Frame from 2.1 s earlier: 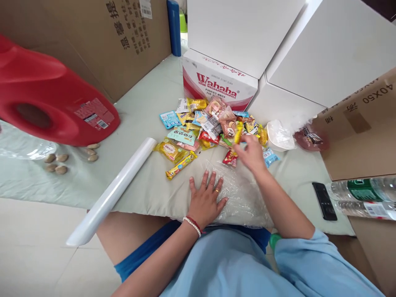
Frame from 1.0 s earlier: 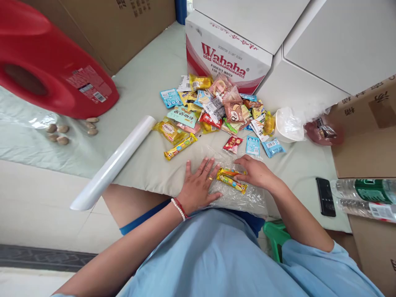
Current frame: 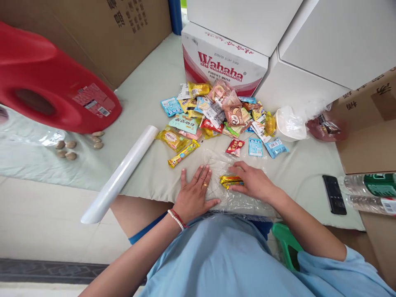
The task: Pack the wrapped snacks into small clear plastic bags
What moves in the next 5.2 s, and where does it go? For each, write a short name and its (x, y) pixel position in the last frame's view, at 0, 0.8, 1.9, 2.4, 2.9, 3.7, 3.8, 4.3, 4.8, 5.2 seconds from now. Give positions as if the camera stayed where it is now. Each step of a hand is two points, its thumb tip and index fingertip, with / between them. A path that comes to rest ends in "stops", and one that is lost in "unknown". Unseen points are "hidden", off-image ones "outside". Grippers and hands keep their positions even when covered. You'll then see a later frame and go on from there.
pair of yellow snack bars: (231, 181) (235, 182) (235, 182) (235, 182) (242, 182) (230, 180) (228, 181) (225, 180) (242, 179) (242, 182)
yellow snack bar: (184, 153) (223, 168) (245, 180) (245, 180) (245, 180) (233, 178) (231, 179) (230, 178) (248, 177) (247, 181)
clear plastic bag: (234, 181) (237, 189) (240, 179) (238, 175) (239, 177) (241, 179) (240, 179) (241, 180) (254, 179) (251, 183)
left hand: (219, 198)/(213, 170) (219, 197)/(213, 171) (209, 192)/(211, 193) (211, 173)/(217, 167) (239, 184)/(241, 178) (209, 153)/(209, 147) (215, 139)/(218, 140) (217, 179)/(212, 174) (240, 182)/(244, 180) (238, 182)/(242, 178)
right hand: (231, 184)/(228, 168) (227, 172)/(218, 165) (267, 191)/(263, 192) (256, 160)/(253, 156) (235, 159)/(235, 160) (240, 186)/(238, 190) (239, 188)/(237, 192) (238, 190)/(231, 187) (257, 193)/(247, 191) (258, 177)/(252, 177)

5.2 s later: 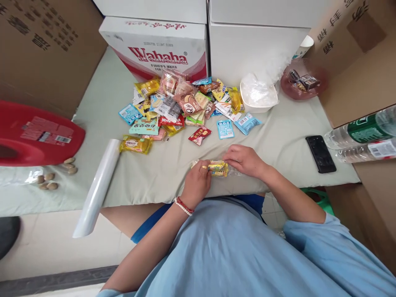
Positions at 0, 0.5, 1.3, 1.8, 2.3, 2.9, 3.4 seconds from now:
pair of yellow snack bars: (218, 169) (220, 171) (201, 169) (201, 165) (202, 165) (201, 168) (202, 165)
yellow snack bar: (218, 167) (220, 168) (201, 166) (201, 162) (201, 163) (201, 167) (202, 164)
clear plastic bag: (222, 168) (227, 170) (203, 168) (202, 164) (202, 166) (202, 168) (203, 165)
left hand: (209, 171)/(213, 165) (216, 169)/(215, 170) (199, 174)/(206, 169) (203, 169)/(206, 171) (202, 168)/(204, 168) (203, 165)/(191, 161) (204, 170)/(198, 171)
right hand: (226, 160)/(221, 162) (241, 153)/(245, 146) (215, 166)/(210, 166) (213, 167)/(209, 167) (212, 167)/(209, 168) (212, 170)/(206, 168) (212, 170)/(205, 167)

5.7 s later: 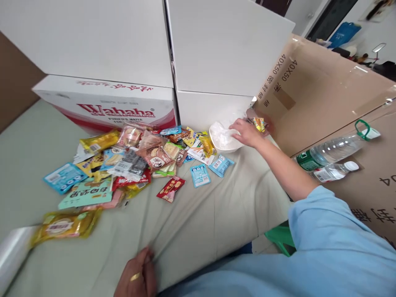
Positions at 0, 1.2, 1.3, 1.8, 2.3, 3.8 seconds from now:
clear plastic bag: (225, 135) (191, 229) (183, 231) (168, 245) (177, 242) (190, 248)
left hand: (148, 259)/(150, 250) (177, 239)/(177, 238) (167, 235)/(167, 235) (155, 238)/(158, 237) (154, 247)/(152, 243) (155, 239)/(164, 246)
right hand: (232, 135)/(229, 130) (188, 245)/(192, 223) (193, 235)/(196, 224) (174, 253)/(174, 251) (193, 225)/(199, 218) (190, 250)/(188, 251)

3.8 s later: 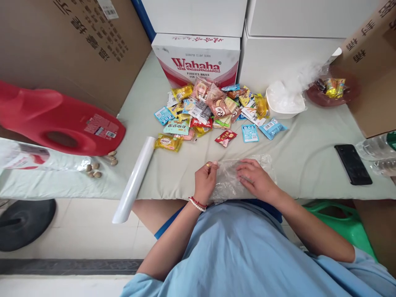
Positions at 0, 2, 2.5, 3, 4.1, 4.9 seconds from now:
clear plastic bag: (238, 177) (233, 166) (234, 164) (230, 168) (234, 169) (231, 179)
green-edged wafer packet: (223, 121) (223, 121) (223, 121) (230, 104) (280, 159) (223, 167)
left hand: (217, 161)/(219, 171) (216, 176)/(212, 159) (216, 177)/(211, 159) (214, 176)/(210, 160) (215, 177)/(210, 160) (213, 182)/(206, 164)

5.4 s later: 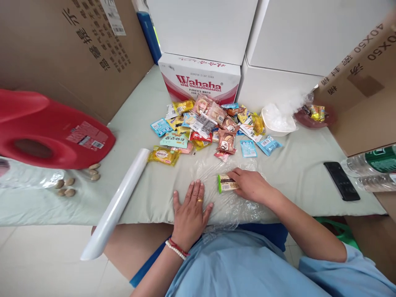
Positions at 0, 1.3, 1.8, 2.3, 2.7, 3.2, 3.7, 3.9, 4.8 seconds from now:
clear plastic bag: (228, 194) (226, 193) (223, 180) (224, 179) (228, 182) (230, 184) (232, 186) (231, 187) (236, 187)
green-edged wafer packet: (228, 182) (233, 189) (233, 189) (238, 187) (237, 186) (238, 186) (234, 186) stops
left hand: (210, 202)/(206, 182) (200, 232)/(208, 230) (193, 182)/(190, 179) (229, 193)/(234, 184) (229, 191)/(231, 181) (229, 191)/(233, 182) (205, 186)/(204, 171) (211, 182)/(218, 171) (222, 193)/(218, 195)
right hand: (237, 189)/(228, 177) (269, 222)/(261, 220) (253, 171)/(250, 171) (222, 162)/(216, 152) (222, 162)/(223, 162) (235, 169)/(229, 172) (239, 198)/(220, 201) (239, 198)/(220, 200) (231, 210)/(225, 209)

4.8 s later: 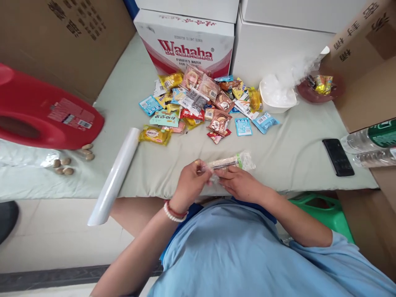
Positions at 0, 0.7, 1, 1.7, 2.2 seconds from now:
clear plastic bag: (228, 164) (238, 163) (225, 160) (227, 163) (224, 157)
left hand: (212, 169)/(209, 172) (225, 171)/(228, 165) (226, 171)/(227, 171) (220, 170)/(220, 165) (231, 172)/(239, 167)
right hand: (223, 186)/(217, 185) (255, 156)/(254, 157) (229, 161)/(227, 165) (232, 169)/(226, 167) (238, 159)/(237, 154)

